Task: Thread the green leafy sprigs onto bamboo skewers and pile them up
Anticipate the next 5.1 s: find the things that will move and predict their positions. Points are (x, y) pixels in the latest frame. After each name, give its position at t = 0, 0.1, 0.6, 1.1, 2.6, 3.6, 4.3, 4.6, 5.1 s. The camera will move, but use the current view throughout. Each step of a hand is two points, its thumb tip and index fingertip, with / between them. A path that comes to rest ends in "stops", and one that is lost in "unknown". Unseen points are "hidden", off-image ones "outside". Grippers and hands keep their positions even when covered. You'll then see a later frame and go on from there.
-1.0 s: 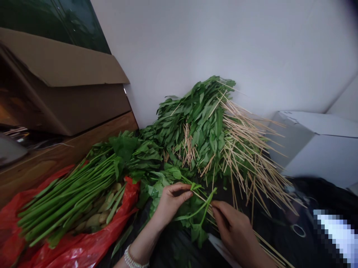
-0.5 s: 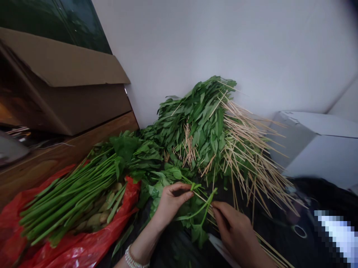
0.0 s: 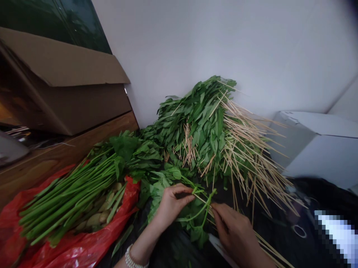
bamboo skewer with leafy sprigs: (205, 204) (205, 203) (204, 206) (202, 207) (204, 205) (196, 222) (201, 203) (204, 198) (206, 205)
green leafy sprig: (185, 195) (184, 195) (186, 202) (191, 207) (184, 197) hidden hidden hidden hidden
green leafy sprig: hidden hidden hidden hidden hidden (181, 182) (183, 171) (185, 178) (197, 206)
left hand: (196, 197)/(195, 194) (196, 197)/(194, 190) (195, 201)/(191, 197) (199, 210)/(199, 204) (194, 196)/(192, 195) (181, 185)/(184, 182) (190, 172)/(191, 171) (188, 173)/(188, 169) (206, 200)/(208, 199)
right hand: (217, 213)/(209, 211) (217, 212)/(209, 211) (214, 215)/(207, 212) (214, 216)/(205, 214) (215, 215)/(207, 209) (210, 228)/(203, 231) (215, 213)/(205, 207) (215, 208)/(208, 203) (212, 210)/(212, 206)

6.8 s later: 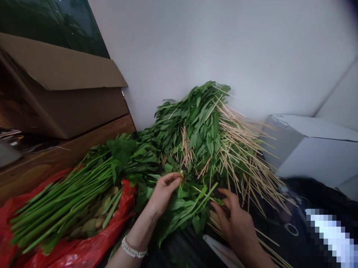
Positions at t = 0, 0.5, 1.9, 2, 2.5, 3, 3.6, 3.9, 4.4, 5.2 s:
bamboo skewer with leafy sprigs: (207, 196) (205, 197) (199, 210) (200, 208) (203, 198) (203, 197) (203, 197) (204, 197) (202, 200) (199, 202)
green leafy sprig: (181, 184) (183, 190) (185, 204) (186, 198) (181, 187) (184, 191) (187, 192) (186, 192) (189, 196) (186, 197)
left hand: (183, 180)/(183, 176) (191, 187)/(191, 184) (202, 203)/(207, 201) (197, 194)/(199, 192) (188, 186)/(186, 181) (192, 190)/(189, 188) (193, 191)/(193, 188) (192, 191)/(191, 189) (199, 201)/(199, 197) (201, 203)/(200, 202)
right hand: (214, 203)/(217, 190) (216, 208)/(207, 197) (214, 219)/(201, 211) (214, 216)/(203, 206) (217, 211)/(206, 199) (217, 210)/(206, 199) (216, 209)/(207, 198) (215, 210)/(207, 199) (215, 212)/(205, 201) (217, 213)/(206, 204)

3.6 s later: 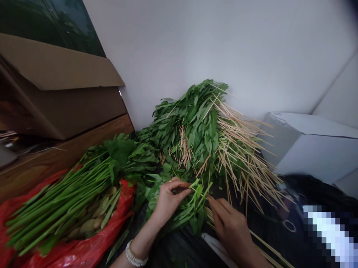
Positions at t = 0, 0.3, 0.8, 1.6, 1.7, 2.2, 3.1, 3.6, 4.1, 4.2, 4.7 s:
bamboo skewer with leafy sprigs: (202, 196) (202, 196) (201, 199) (198, 201) (198, 200) (186, 228) (190, 215) (199, 194) stops
left hand: (192, 190)/(191, 187) (191, 190)/(189, 188) (198, 200)/(197, 196) (199, 202)/(198, 200) (197, 203)/(198, 197) (180, 183)/(182, 179) (174, 195)/(182, 188) (179, 181)/(181, 177) (180, 183)/(184, 182) (180, 183)/(184, 182) (183, 186)/(184, 183)
right hand: (214, 207)/(205, 197) (214, 208)/(205, 198) (213, 211)/(203, 200) (215, 212)/(204, 203) (215, 212)/(204, 204) (205, 235)/(196, 228) (206, 225)/(198, 215) (213, 209)/(205, 201) stops

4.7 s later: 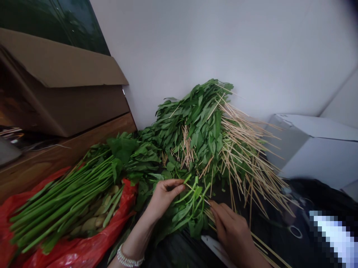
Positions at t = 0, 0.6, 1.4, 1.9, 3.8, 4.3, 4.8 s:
bamboo skewer with leafy sprigs: (201, 197) (200, 202) (157, 116) (198, 196) (109, 27) (171, 104) (183, 106)
green leafy sprig: (179, 188) (183, 196) hidden hidden hidden hidden hidden
left hand: (186, 187)/(187, 183) (190, 194)/(187, 196) (136, 118)/(143, 126) (181, 172)/(185, 171) (109, 31)/(117, 31) (180, 102)/(179, 104) (185, 118)/(185, 118)
right hand: (215, 212)/(207, 203) (214, 215)/(205, 206) (217, 206)/(219, 186) (217, 222)/(205, 230) unknown

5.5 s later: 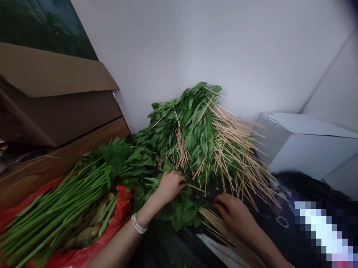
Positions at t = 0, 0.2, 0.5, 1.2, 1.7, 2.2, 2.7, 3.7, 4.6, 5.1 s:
bamboo skewer: hidden hidden (215, 216) (204, 198) (203, 197) (205, 197) (205, 204) (202, 199) stops
long-stemmed leafy sprig: (182, 185) (176, 175) (176, 180) (180, 188) (180, 191) (181, 191) (184, 205) (180, 198) stops
left hand: (185, 185)/(186, 184) (180, 176)/(183, 173) (183, 181)/(186, 183) (184, 184)/(186, 183) (186, 187)/(187, 184) (187, 188)/(187, 187) (192, 207)/(194, 203) (184, 190)/(182, 188) (184, 192)/(182, 190) (184, 192)/(182, 191)
right hand: (219, 203)/(215, 207) (221, 214)/(221, 219) (218, 215)/(216, 220) (210, 204)/(204, 204) (212, 205)/(203, 200) (211, 205)/(205, 198) (212, 208)/(205, 206) (214, 208)/(203, 198) stops

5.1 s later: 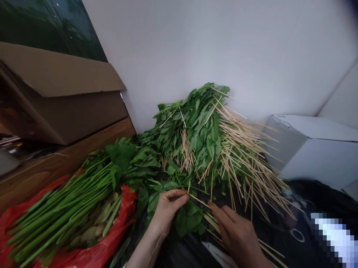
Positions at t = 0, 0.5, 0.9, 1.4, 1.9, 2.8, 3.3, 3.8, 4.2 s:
bamboo skewer: (208, 206) (208, 208) (207, 209) (219, 212) (213, 211) (208, 207) (207, 207) (205, 212) (214, 229)
long-stemmed leafy sprig: (186, 201) (184, 205) (194, 213) (214, 231) (193, 223) (196, 220) (195, 221) (196, 224) (204, 227)
green leafy sprig: hidden hidden hidden (167, 183) (177, 188) (186, 200) (186, 200) (191, 211) (188, 223)
left hand: (190, 196)/(188, 194) (191, 200)/(188, 198) (199, 207)/(202, 205) (165, 178)/(170, 181) (182, 190)/(185, 188) (191, 196)/(189, 193) (191, 195)/(189, 194) (198, 206)/(195, 204) (179, 196)/(180, 196)
right hand: (220, 216)/(209, 204) (219, 217)/(208, 206) (218, 218)/(208, 210) (225, 220)/(218, 216) (220, 221)/(213, 215) (220, 217)/(208, 208) (220, 218)/(207, 208) (220, 222)/(205, 212) (222, 233)/(217, 240)

